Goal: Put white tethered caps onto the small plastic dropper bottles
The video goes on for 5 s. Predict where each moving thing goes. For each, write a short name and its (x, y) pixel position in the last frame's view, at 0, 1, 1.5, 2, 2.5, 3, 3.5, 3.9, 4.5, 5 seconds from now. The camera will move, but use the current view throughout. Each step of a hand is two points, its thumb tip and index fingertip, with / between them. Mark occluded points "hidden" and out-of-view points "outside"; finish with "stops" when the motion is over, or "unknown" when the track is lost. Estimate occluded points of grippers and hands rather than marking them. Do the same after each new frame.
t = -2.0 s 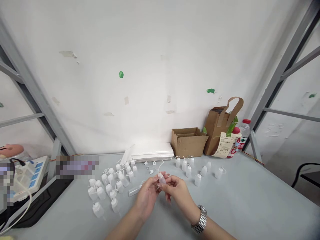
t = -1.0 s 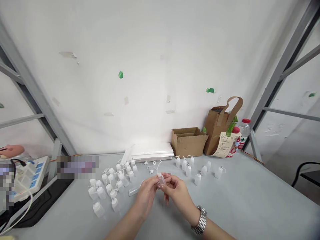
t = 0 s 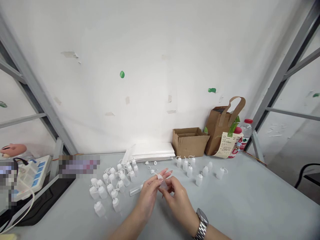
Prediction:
small translucent dropper bottle: (163, 184) (161, 182) (163, 185) (164, 182) (164, 185) (172, 170) (165, 178) (163, 183) stops
white tethered cap: (152, 171) (152, 171) (152, 171) (152, 171) (152, 171) (154, 171) (156, 171) (158, 174) (161, 177) (162, 178)
left hand: (163, 178)/(167, 170) (159, 177)/(168, 171) (161, 179)/(167, 169) (159, 179)/(166, 170) (163, 178)/(167, 174) (154, 176)/(158, 172) (155, 169)/(157, 167) (157, 174)/(156, 172) (160, 175)/(160, 176) (160, 175)/(161, 175)
right hand: (160, 187)/(161, 186) (159, 187)/(161, 188) (162, 188)/(163, 190) (164, 186)/(166, 189) (165, 187)/(164, 190) (169, 173)/(174, 177) (164, 184)/(168, 185) (164, 190)/(167, 189) (170, 189)/(169, 190) (164, 189)/(169, 189)

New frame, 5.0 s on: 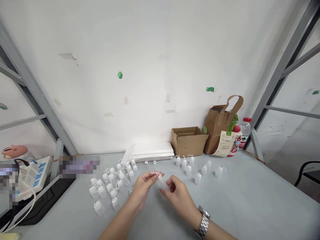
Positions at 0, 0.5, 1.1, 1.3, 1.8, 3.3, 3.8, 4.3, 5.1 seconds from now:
small translucent dropper bottle: (163, 184) (163, 180) (162, 181) (162, 180) (161, 178) (162, 180) (161, 177) (160, 178) (163, 174)
white tethered cap: (160, 177) (158, 174) (157, 174) (157, 174) (157, 173) (156, 175) (155, 173) (155, 173) (159, 176)
right hand: (163, 188)/(167, 188) (164, 183)/(164, 184) (166, 186)/(163, 183) (161, 183)/(163, 187) (162, 179)/(162, 184) (162, 181)/(163, 185) (163, 178)/(162, 184) (163, 178)/(163, 187) (166, 175)/(166, 180)

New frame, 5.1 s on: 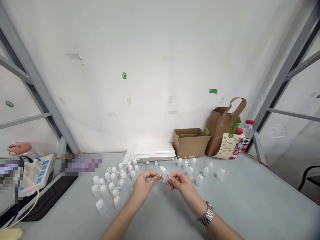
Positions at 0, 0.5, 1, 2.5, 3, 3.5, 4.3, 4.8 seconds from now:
small translucent dropper bottle: (166, 174) (169, 173) (166, 178) (163, 183) (163, 184) (163, 184) (162, 187) (167, 179)
white tethered cap: (161, 177) (160, 177) (159, 174) (156, 178) (156, 179) (156, 180) (155, 182) (161, 174)
left hand: (161, 176)/(162, 178) (160, 173)/(162, 179) (159, 172)/(161, 171) (149, 167)/(155, 161) (150, 167)/(157, 161) (150, 167)/(159, 162) (151, 172)/(157, 166) (146, 164)/(154, 159)
right hand: (168, 175)/(168, 180) (170, 174)/(171, 176) (165, 183)/(166, 182) (164, 186)/(164, 185) (164, 188)/(164, 188) (165, 188)/(165, 189) (166, 192)/(164, 191) (168, 183)/(169, 184)

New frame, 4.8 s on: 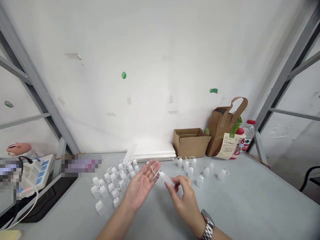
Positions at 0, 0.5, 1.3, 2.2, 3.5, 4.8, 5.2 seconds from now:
small translucent dropper bottle: (167, 180) (165, 185) (166, 185) (175, 189) (190, 181) (189, 183) (215, 175)
white tethered cap: (162, 175) (158, 179) (158, 179) (172, 184) (185, 184) (185, 184) (212, 170)
small dropper bottle with white cap: (200, 181) (200, 181) (200, 181) (200, 181) (207, 187) (211, 188) (211, 188)
left hand: (146, 165)/(154, 160) (153, 170)/(155, 164) (156, 170)/(159, 167) (161, 174)/(165, 174) (161, 181)/(165, 182) stops
right hand: (168, 184)/(169, 185) (166, 188)/(167, 188) (167, 187)/(167, 190) (176, 191)/(175, 190) (214, 189)/(207, 185) (199, 187)/(190, 188) (213, 179)/(215, 179)

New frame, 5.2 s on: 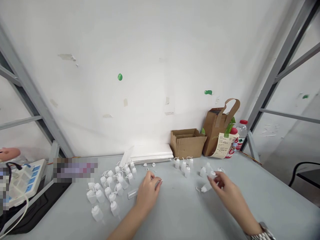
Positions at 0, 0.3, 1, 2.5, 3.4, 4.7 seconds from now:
small translucent dropper bottle: (211, 174) (224, 185) stops
white tethered cap: (209, 169) (225, 182) stops
small dropper bottle with white cap: (206, 188) (206, 188) (198, 184) stops
small translucent dropper bottle: (203, 172) (203, 172) (203, 172) (171, 190) (165, 186) (164, 186)
left hand: (159, 180)/(162, 182) (159, 182)/(162, 184) (159, 181)/(161, 184) (159, 173)/(157, 175) (163, 179)/(165, 177) (159, 176)/(162, 171)
right hand: (210, 179)/(211, 178) (222, 185)/(225, 186) (199, 186)/(198, 186) (172, 189)/(171, 191) (162, 191)/(166, 198) (161, 188)/(166, 197)

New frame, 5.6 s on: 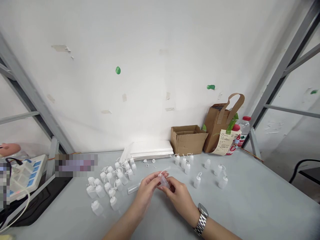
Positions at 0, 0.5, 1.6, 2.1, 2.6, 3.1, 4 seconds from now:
right hand: (162, 186)/(162, 186) (162, 185)/(163, 188) (163, 185)/(164, 185) (164, 184)/(165, 187) (164, 184)/(165, 185) (160, 186)/(166, 191) (161, 185)/(163, 190)

